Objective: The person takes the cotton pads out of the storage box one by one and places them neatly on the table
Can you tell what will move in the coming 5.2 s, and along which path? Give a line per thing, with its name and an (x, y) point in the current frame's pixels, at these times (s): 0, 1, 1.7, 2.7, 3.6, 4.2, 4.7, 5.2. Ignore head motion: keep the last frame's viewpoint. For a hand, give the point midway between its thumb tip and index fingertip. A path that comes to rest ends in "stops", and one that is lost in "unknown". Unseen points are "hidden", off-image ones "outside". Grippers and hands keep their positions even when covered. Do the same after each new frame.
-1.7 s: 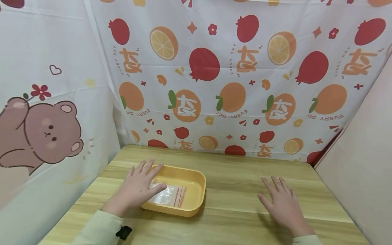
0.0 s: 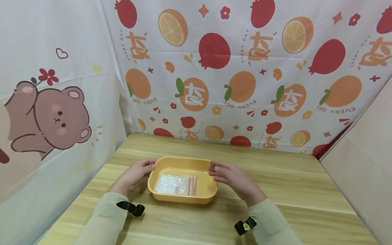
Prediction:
clear zip bag with white cotton pad: (174, 184) (174, 184) (174, 184) (174, 184) (173, 186) (172, 186) (184, 181) (214, 174)
right hand: (201, 166) (181, 173) (180, 172) (180, 171) (173, 179) (169, 185) (181, 171) (207, 159)

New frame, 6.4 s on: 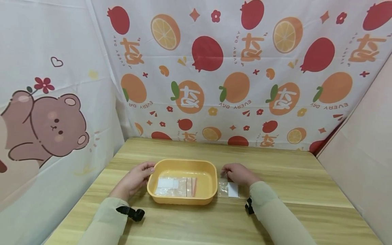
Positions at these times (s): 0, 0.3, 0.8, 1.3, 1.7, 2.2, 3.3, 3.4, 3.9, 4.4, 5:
right hand: (215, 174) (213, 174) (213, 174) (212, 174) (212, 174) (212, 157) (177, 175) (175, 175) (177, 174) stops

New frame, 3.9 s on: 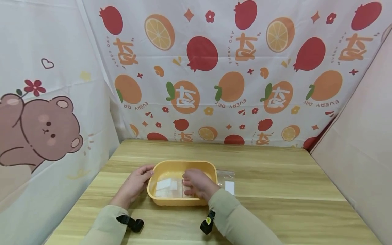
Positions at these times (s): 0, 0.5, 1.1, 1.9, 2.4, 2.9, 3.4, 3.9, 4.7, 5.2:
clear zip bag with white cotton pad: (170, 186) (170, 187) (170, 187) (169, 187) (169, 187) (170, 185) (188, 175) (213, 167) (253, 184) (251, 183)
right hand: (174, 174) (177, 174) (176, 175) (171, 180) (171, 192) (169, 186) (183, 167) (211, 159) (238, 175) (236, 174)

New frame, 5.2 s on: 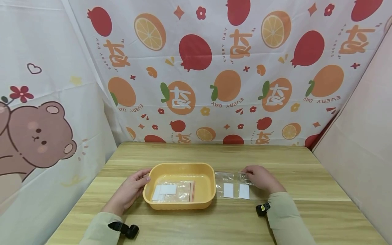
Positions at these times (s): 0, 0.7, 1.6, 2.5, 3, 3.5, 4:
clear zip bag with white cotton pad: (246, 187) (242, 188) (239, 189) stops
right hand: (235, 175) (230, 173) (230, 168) (203, 165) (183, 172) (177, 176) (173, 178)

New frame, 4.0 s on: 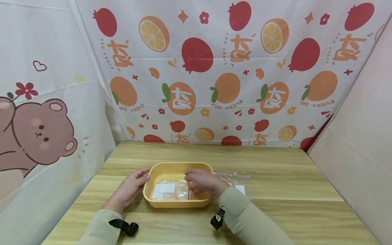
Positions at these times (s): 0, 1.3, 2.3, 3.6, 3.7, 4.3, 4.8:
clear zip bag with white cotton pad: (174, 190) (169, 190) (167, 188) (171, 185) (179, 181) (196, 175) (225, 182)
right hand: (174, 177) (173, 174) (166, 181) (163, 182) (165, 177) (189, 165) (216, 168)

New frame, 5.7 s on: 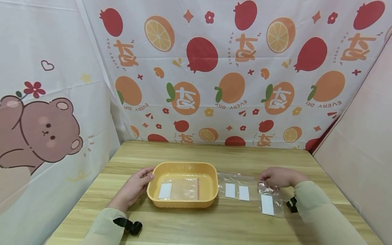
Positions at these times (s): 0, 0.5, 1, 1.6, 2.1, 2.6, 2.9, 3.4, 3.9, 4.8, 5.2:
clear zip bag with white cotton pad: (270, 199) (269, 192) (267, 189) stops
right hand: (254, 187) (255, 182) (250, 179) (248, 175) (247, 175) (237, 170) (225, 169) (210, 168) (194, 171) (185, 171) (183, 170)

